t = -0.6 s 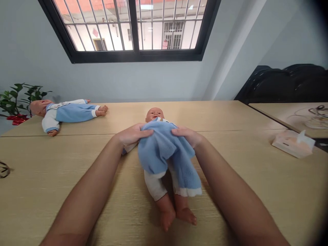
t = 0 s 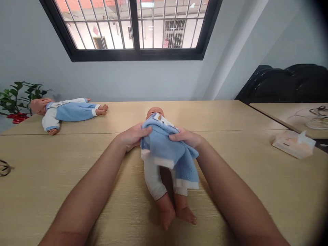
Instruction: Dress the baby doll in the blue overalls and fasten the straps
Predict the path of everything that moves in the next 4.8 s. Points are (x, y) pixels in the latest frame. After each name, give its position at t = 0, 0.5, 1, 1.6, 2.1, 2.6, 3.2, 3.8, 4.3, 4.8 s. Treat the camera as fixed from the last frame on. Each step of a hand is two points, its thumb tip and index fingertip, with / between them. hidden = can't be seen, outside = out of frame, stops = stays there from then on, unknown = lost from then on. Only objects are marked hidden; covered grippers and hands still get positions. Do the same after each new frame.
blue overalls with elephant bib: (167, 145) (170, 162) (183, 195) (184, 202) (181, 196) (168, 176) (164, 161) (161, 166) (162, 164) (158, 163)
baby doll in white top: (160, 149) (160, 149) (160, 149) (154, 144) (148, 137) stops
left hand: (152, 128)/(161, 130) (159, 182)/(165, 165) (169, 221)/(165, 213) (171, 238)/(167, 236) (169, 225)/(170, 217) (147, 175)/(143, 159) (138, 157)/(136, 153) (136, 161)/(132, 158) (138, 161)/(136, 144) (138, 157)/(130, 138)
right hand: (167, 137)/(157, 131) (173, 166)/(157, 155) (152, 161)/(163, 172) (142, 154)/(148, 154) (145, 144)/(143, 138) (150, 150)/(147, 131) (146, 140)/(145, 134) (141, 148)/(146, 136) (144, 146)/(146, 142) unknown

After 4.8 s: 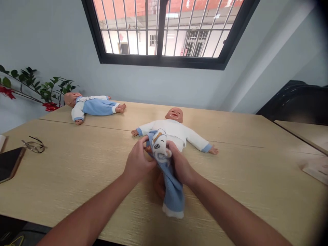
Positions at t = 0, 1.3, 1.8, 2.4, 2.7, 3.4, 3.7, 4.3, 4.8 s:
blue overalls with elephant bib: (167, 167) (180, 156) (177, 154) (182, 165) (180, 177) (184, 161) (181, 163) (180, 166) (183, 170)
left hand: (155, 156)/(150, 137) (154, 174)/(156, 159) (151, 179)/(157, 163) (157, 181)/(154, 171) (161, 159)/(163, 142) (178, 164)/(180, 137) (180, 140)/(180, 144) (178, 135)/(177, 135) (175, 142)/(173, 141)

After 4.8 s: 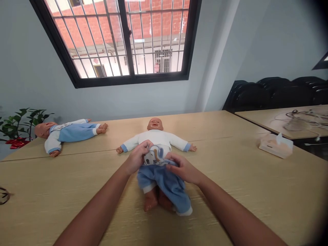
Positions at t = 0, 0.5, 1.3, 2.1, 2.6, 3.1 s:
blue overalls with elephant bib: (161, 174) (166, 177) (163, 174) (159, 171) (157, 171) (157, 165)
left hand: (150, 150)/(150, 150) (167, 167)/(165, 160) (163, 157)/(162, 159) (161, 160)/(162, 164) (158, 174)/(161, 168) (155, 150)/(158, 151)
right hand: (166, 164)/(162, 160) (175, 151)/(172, 156) (170, 160)/(171, 155) (168, 159)/(165, 160) (167, 162)/(163, 164) (165, 171)/(158, 164)

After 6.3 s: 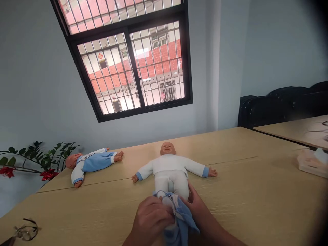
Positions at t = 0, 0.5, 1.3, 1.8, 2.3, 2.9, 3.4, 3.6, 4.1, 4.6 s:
blue overalls with elephant bib: (177, 219) (179, 208) (179, 200) (178, 191) (178, 191) (179, 190) (180, 193) (181, 193) (184, 193) (184, 197)
baby doll in white top: (170, 172) (172, 173) (172, 174) (174, 175) (175, 176) (175, 177) (175, 179) (174, 179) (173, 178) (171, 178)
left hand: (171, 218)/(173, 219) (179, 219)/(176, 204) (165, 209)/(165, 202) (167, 217)/(163, 204) (167, 219)/(163, 208) (182, 225)/(186, 211) (150, 178)/(151, 179) (150, 177)/(150, 177) (171, 202)/(166, 203) unknown
right hand: (176, 191)/(178, 177) (176, 194)/(171, 197) (190, 198)/(186, 202) (194, 181)/(184, 177) unknown

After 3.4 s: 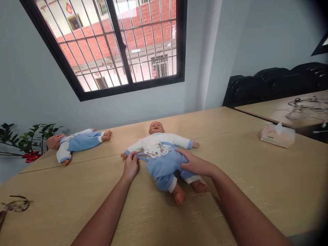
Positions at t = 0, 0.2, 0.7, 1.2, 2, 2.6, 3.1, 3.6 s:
blue overalls with elephant bib: (165, 163) (166, 163) (168, 162) (168, 165) (167, 170) (157, 170) (151, 176) hidden
baby doll in white top: (161, 152) (161, 152) (160, 151) (157, 150) (162, 158) (156, 161) (153, 165) (153, 171)
left hand: (138, 153)/(140, 153) (138, 152)/(138, 152) (157, 170)/(153, 171) unknown
right hand: (183, 165)/(174, 149) (184, 164)/(176, 148) (178, 204)/(177, 184) (182, 177)/(179, 173) (158, 245)/(162, 209) (174, 172)/(169, 164) (170, 170)/(169, 165) unknown

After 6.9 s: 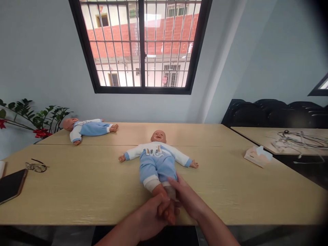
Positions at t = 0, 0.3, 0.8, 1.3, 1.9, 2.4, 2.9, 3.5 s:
left hand: (170, 199)/(161, 210) (160, 200)/(155, 205) (150, 213)/(147, 193) (139, 167)/(139, 163) (141, 155)/(140, 155) (142, 155)/(142, 153) (140, 155)/(140, 155) (137, 150)/(137, 151)
right hand: (169, 174)/(165, 168) (176, 175)/(176, 162) (172, 184)/(179, 168) (159, 162)/(156, 157) (148, 151)/(144, 148) (129, 145)/(129, 146) (149, 142)/(140, 141) (148, 150)/(140, 152)

